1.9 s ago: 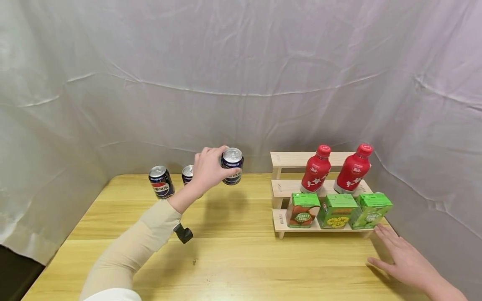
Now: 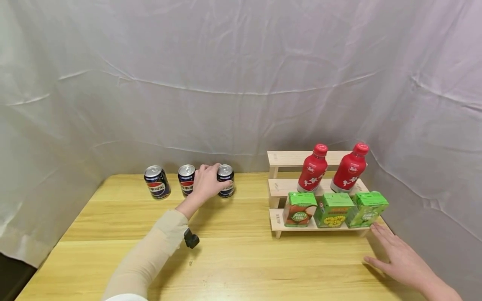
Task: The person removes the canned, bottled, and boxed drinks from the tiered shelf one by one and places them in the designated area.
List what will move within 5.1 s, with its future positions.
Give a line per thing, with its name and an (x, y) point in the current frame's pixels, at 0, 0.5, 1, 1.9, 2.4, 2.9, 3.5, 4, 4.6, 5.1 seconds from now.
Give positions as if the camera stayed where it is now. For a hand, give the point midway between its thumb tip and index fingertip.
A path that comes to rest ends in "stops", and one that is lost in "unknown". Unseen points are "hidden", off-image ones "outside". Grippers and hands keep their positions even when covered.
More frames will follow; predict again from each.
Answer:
red drink bottle: (313, 170) (313, 170) (313, 170) (313, 170) (313, 170) (313, 170) (313, 169) (314, 169) (310, 168) (302, 167)
left hand: (227, 173) (226, 172) (229, 163) (267, 158) (296, 164) (310, 167) (317, 165) (317, 166) (314, 164) (307, 163)

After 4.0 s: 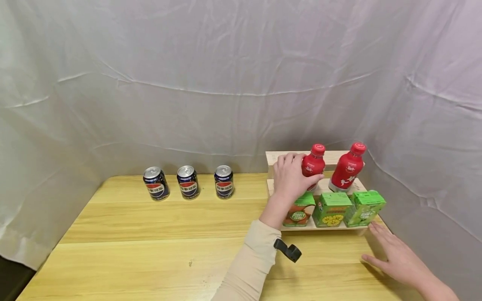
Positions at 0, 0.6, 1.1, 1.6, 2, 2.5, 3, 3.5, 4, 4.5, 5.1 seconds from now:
red drink bottle: (312, 169) (309, 168) (301, 167) (288, 166) (275, 167) (262, 171) (246, 175) (225, 175) (205, 177) (188, 182) (175, 185)
left hand: (315, 166) (312, 164) (305, 163) (294, 162) (281, 163) (266, 168) (250, 172) (230, 172) (209, 173) (191, 179) (178, 183)

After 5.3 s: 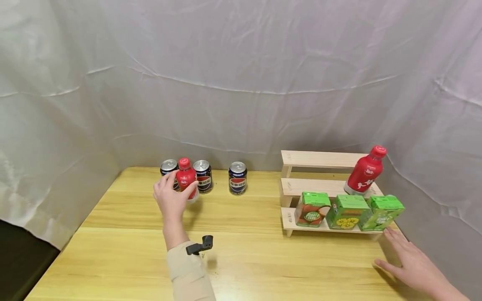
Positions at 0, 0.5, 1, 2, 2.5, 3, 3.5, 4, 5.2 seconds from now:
left hand: (190, 177) (185, 179) (188, 182) (185, 184) (183, 182) (182, 169) (219, 159) (265, 164) (341, 170)

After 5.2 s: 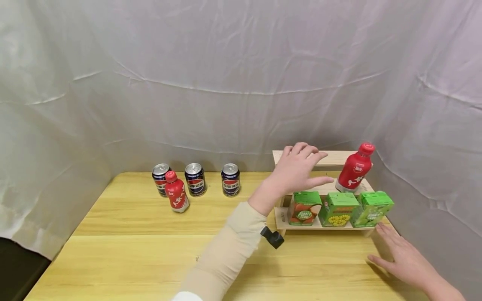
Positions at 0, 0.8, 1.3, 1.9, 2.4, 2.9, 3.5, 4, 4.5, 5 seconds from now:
red drink bottle: (355, 170) (355, 170) (358, 167) (359, 168) (358, 168) (359, 168) (355, 160) (335, 152) (311, 155) (286, 167)
left hand: (331, 168) (355, 167) (361, 169) (361, 169) (361, 166) (362, 167) (357, 161) (337, 151) (314, 153) (289, 166)

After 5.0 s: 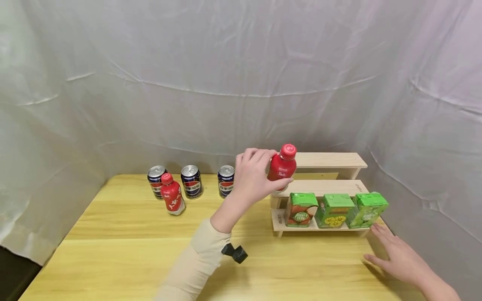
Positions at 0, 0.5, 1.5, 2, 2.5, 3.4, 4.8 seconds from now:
red drink bottle: (282, 168) (262, 185) (224, 194) (215, 194) (212, 194) stops
left hand: (286, 167) (265, 184) (226, 192) (216, 193) (213, 191) (210, 189) (220, 191)

